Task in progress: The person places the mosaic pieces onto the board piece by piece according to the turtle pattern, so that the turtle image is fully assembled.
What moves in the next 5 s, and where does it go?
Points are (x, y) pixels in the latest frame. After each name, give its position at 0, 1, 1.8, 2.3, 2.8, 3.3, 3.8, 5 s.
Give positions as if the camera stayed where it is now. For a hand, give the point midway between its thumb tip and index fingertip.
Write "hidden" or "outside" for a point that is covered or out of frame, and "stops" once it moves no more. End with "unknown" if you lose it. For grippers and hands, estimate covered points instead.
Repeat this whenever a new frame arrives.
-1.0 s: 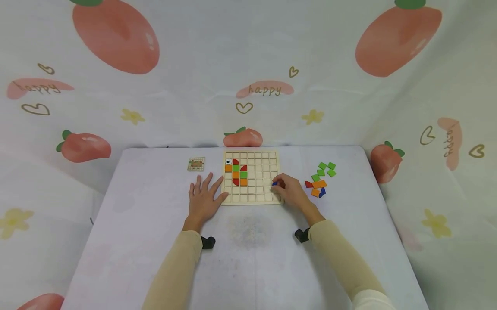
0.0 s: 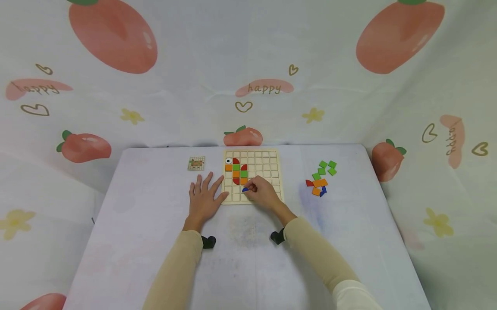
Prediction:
red quarter-circle tile: (309, 183) (309, 183) (309, 183) (309, 183) (309, 183) (309, 183) (308, 183) (271, 169)
right hand: (243, 192) (242, 192) (250, 188) (265, 182) (294, 178) (307, 184) (307, 184) (269, 171)

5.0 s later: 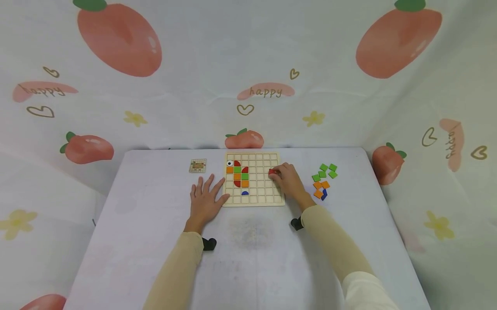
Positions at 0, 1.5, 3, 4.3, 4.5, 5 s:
green square tile: (316, 178) (316, 178) (316, 178) (309, 177) (302, 175) (281, 172)
right hand: (269, 173) (265, 169) (307, 173) (307, 177) (301, 174) (277, 171)

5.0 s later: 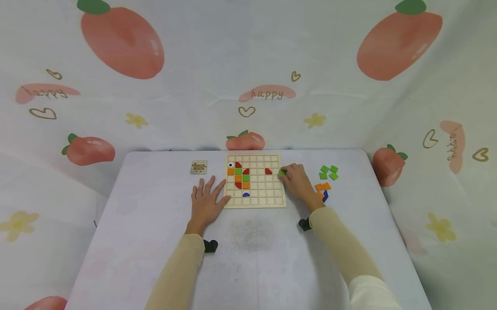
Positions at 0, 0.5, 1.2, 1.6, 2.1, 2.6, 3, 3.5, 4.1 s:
green square tile: (282, 173) (260, 172) (253, 170) stops
right hand: (278, 173) (256, 173) (248, 171) (249, 171) (253, 166) (268, 169) (291, 165) (315, 165) (324, 169)

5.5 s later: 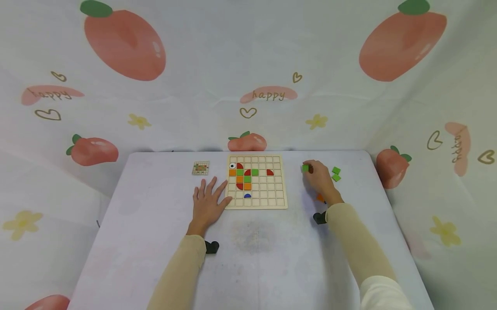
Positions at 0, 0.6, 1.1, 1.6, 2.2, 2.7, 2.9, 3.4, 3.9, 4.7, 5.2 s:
green square tile: (305, 168) (281, 168) (265, 171) stops
right hand: (304, 168) (278, 169) (261, 172) (260, 172) (259, 172) (261, 171) (263, 171) (275, 171) (296, 172) (325, 177) (325, 180)

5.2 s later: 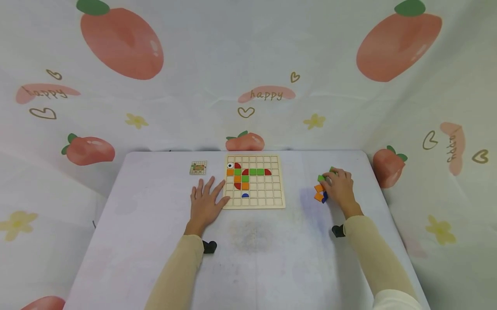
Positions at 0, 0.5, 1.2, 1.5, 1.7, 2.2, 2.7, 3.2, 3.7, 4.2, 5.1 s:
green square tile: (321, 178) (314, 175) (285, 173) (270, 175) (261, 176) (253, 178) stops
right hand: (323, 179) (315, 176) (283, 175) (268, 177) (259, 179) (251, 180) (251, 180) (255, 174) (268, 175) (292, 178) (318, 188)

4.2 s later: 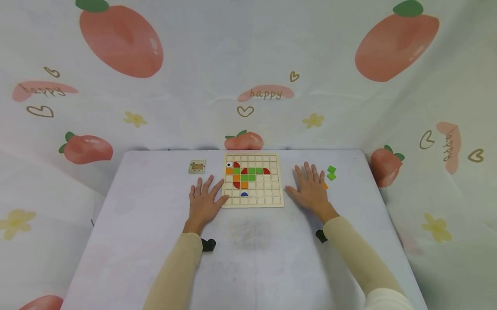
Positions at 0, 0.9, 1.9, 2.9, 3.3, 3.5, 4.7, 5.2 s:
orange square tile: (316, 187) (316, 187) (303, 181) (270, 178) (262, 177) stops
right hand: (291, 177) (316, 187) (302, 181) (267, 178) (259, 178) (256, 179) (263, 176) (276, 178)

